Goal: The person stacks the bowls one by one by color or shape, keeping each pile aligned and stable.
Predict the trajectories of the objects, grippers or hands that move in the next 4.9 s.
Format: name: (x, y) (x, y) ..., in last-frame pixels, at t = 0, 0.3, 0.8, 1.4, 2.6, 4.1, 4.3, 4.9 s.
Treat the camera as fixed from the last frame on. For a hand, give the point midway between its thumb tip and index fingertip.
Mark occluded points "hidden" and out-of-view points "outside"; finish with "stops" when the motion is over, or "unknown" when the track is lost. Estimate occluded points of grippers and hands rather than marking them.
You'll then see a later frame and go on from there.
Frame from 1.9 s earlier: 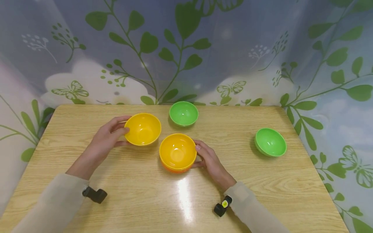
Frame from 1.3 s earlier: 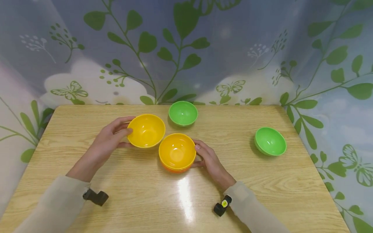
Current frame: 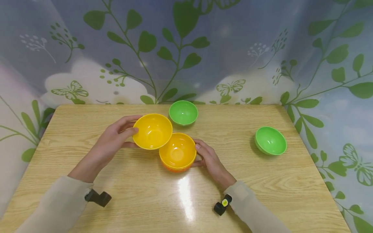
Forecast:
yellow bowl: (152, 131) (153, 131) (157, 134) (162, 137) (170, 142) (176, 148) stops
left hand: (143, 122) (143, 122) (148, 125) (153, 127) (161, 131) (166, 137) stops

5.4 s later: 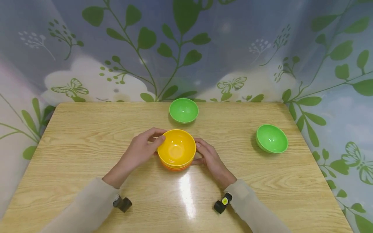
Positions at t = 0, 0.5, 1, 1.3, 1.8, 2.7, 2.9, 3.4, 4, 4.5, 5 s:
left hand: (167, 134) (166, 135) (166, 135) (166, 134) (163, 138) (162, 141) stops
right hand: (192, 140) (192, 140) (192, 141) (192, 141) (192, 141) (209, 135) (216, 133) (229, 128) (240, 126) (251, 122) (262, 119)

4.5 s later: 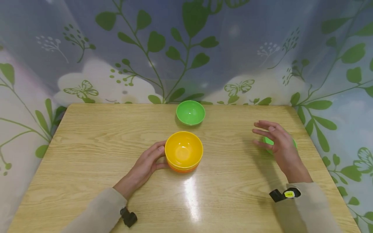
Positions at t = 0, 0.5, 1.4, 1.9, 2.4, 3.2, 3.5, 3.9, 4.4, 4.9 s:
green bowl: (270, 142) (270, 142) (270, 142) (270, 142) (270, 142) (270, 142) (270, 142) (270, 142) (278, 142) (278, 143)
right hand: (259, 125) (270, 122) (287, 123) (288, 125) (292, 126) (294, 128) (290, 130) (286, 131) (284, 133) (283, 135)

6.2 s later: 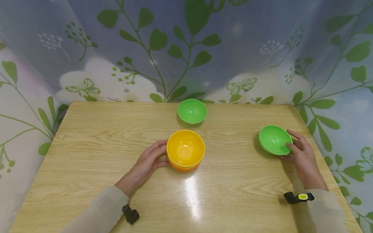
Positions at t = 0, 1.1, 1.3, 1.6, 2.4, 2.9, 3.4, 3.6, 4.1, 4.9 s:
green bowl: (276, 140) (265, 137) (264, 137) (263, 136) (257, 135) (252, 133) (248, 132) (246, 131) (240, 132) (235, 130)
right hand: (281, 134) (272, 131) (270, 130) (270, 130) (264, 128) (259, 126) (255, 124) (253, 124) (248, 125) (243, 123)

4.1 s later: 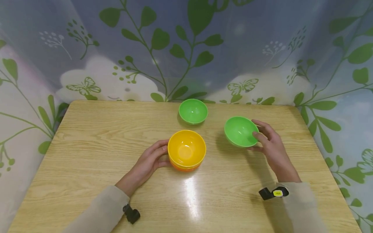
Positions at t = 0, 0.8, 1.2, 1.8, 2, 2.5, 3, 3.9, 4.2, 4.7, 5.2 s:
green bowl: (241, 132) (236, 130) (233, 130) (229, 128) (228, 128) (220, 128) (214, 130) (201, 133) (197, 136) (193, 143) (189, 148)
right hand: (249, 125) (244, 124) (242, 122) (238, 121) (237, 120) (230, 121) (224, 121) (212, 122) (208, 124) (202, 130) (198, 134)

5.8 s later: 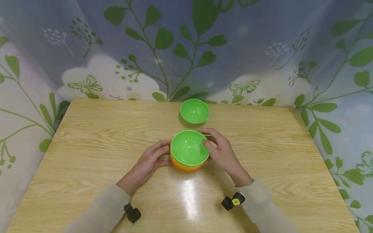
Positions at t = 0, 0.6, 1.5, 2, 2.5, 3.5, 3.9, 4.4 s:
right hand: (199, 134) (199, 135) (206, 127) (210, 119) (209, 115) (205, 110) (205, 113) (210, 113)

